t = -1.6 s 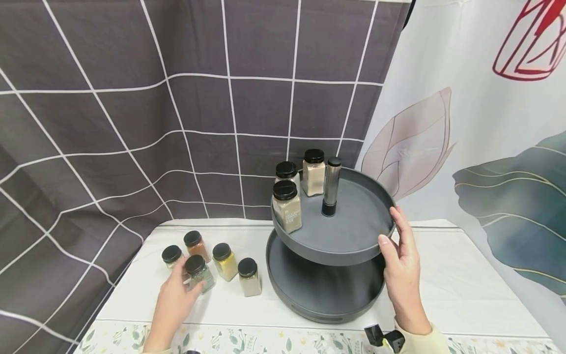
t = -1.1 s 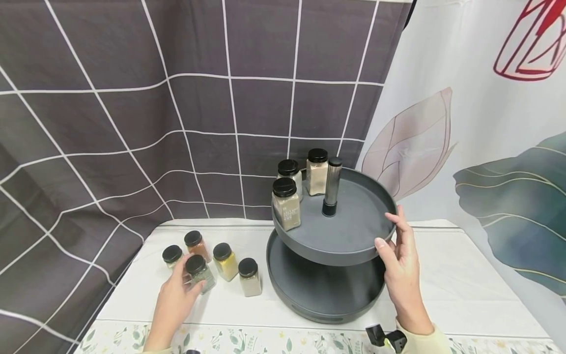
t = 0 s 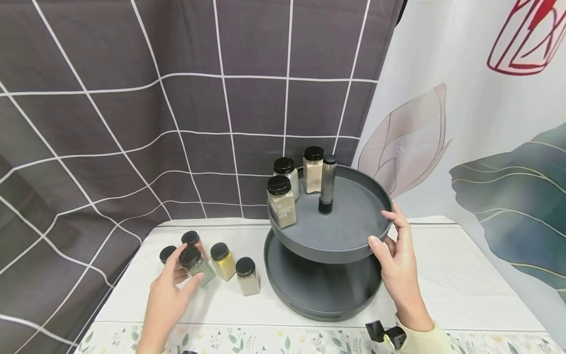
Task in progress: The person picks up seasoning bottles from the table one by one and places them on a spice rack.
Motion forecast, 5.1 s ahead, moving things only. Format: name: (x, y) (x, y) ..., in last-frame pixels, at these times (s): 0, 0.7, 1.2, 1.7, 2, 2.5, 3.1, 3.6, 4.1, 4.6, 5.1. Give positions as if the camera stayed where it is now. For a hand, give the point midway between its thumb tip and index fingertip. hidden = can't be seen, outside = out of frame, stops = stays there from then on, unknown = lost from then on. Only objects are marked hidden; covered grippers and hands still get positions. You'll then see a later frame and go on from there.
green herb jar with black lid: (197, 265) (198, 253) (206, 243) (218, 226) (234, 219) (265, 204) (286, 202) (294, 209) stops
left hand: (195, 261) (194, 249) (200, 237) (214, 220) (232, 212) (264, 195) (289, 193) (297, 199) (300, 204) (300, 203) (291, 204)

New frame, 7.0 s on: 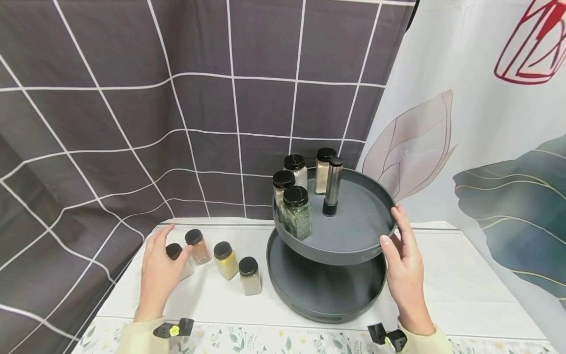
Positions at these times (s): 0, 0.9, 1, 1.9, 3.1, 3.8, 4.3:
white seasoning jar with black lid: (180, 261) (180, 262) (180, 262) (180, 263) (183, 241) (207, 233) (236, 222)
left hand: (182, 238) (183, 254) (183, 254) (181, 256) (182, 233) (208, 223) (236, 212)
right hand: (393, 223) (394, 225) (394, 225) (390, 226) (388, 227) (381, 233) (379, 236)

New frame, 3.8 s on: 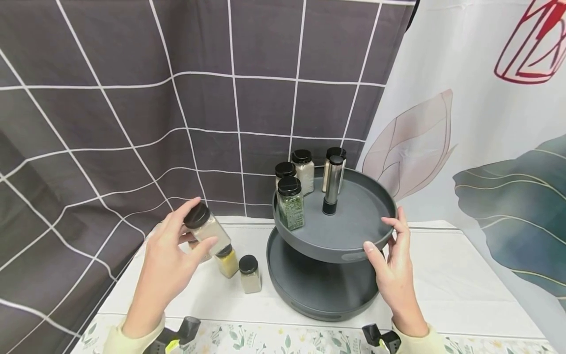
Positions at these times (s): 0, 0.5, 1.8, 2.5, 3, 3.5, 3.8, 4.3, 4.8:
white seasoning jar with black lid: (207, 229) (233, 218) (285, 204) (302, 209) (304, 213) (306, 214) (305, 214) stops
left hand: (209, 221) (236, 210) (291, 193) (311, 199) (314, 204) (316, 206) (314, 206) (304, 203) (276, 204)

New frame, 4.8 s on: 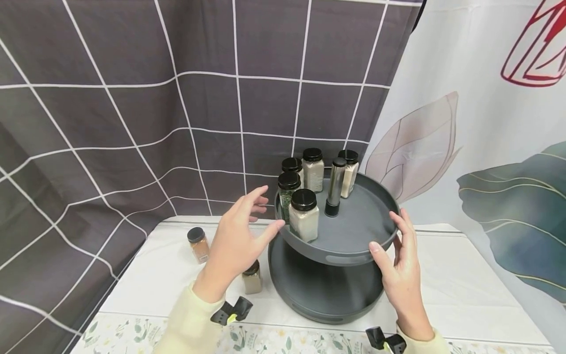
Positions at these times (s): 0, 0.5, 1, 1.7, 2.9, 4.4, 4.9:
orange spice jar with black lid: (199, 245) (199, 245) (199, 245) (199, 245) (201, 245) (197, 234) (198, 225)
left hand: (279, 205) (248, 209) (217, 214) (201, 230) (202, 240) (195, 226) (194, 216)
right hand: (386, 229) (388, 230) (388, 230) (388, 230) (388, 231) (398, 227) (395, 230)

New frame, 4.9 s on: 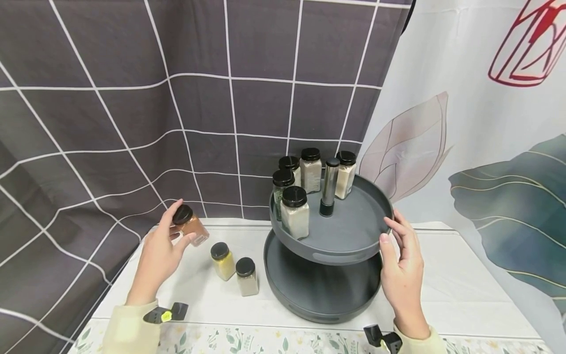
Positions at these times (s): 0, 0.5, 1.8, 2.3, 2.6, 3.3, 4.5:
orange spice jar with black lid: (190, 225) (193, 219) (219, 211) (244, 211) (257, 212) (286, 209) (313, 213)
left hand: (188, 218) (191, 211) (220, 205) (245, 205) (260, 206) (290, 201) (320, 208)
right hand: (389, 228) (387, 230) (380, 230) (375, 231) (375, 232) (377, 232) (388, 228)

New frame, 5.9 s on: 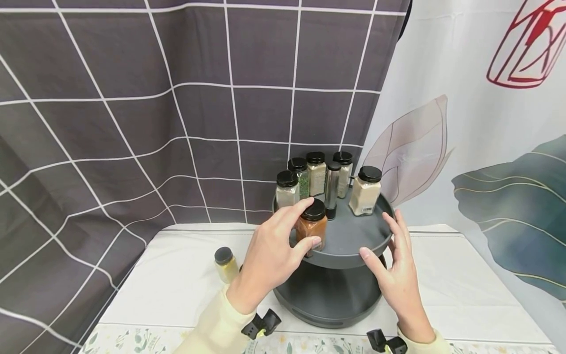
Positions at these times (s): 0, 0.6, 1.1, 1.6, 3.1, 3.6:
left hand: (321, 221) (320, 221) (311, 216) (270, 211) (217, 244) (224, 252)
right hand: (378, 232) (382, 229) (393, 226) (392, 228) (386, 230) (383, 236)

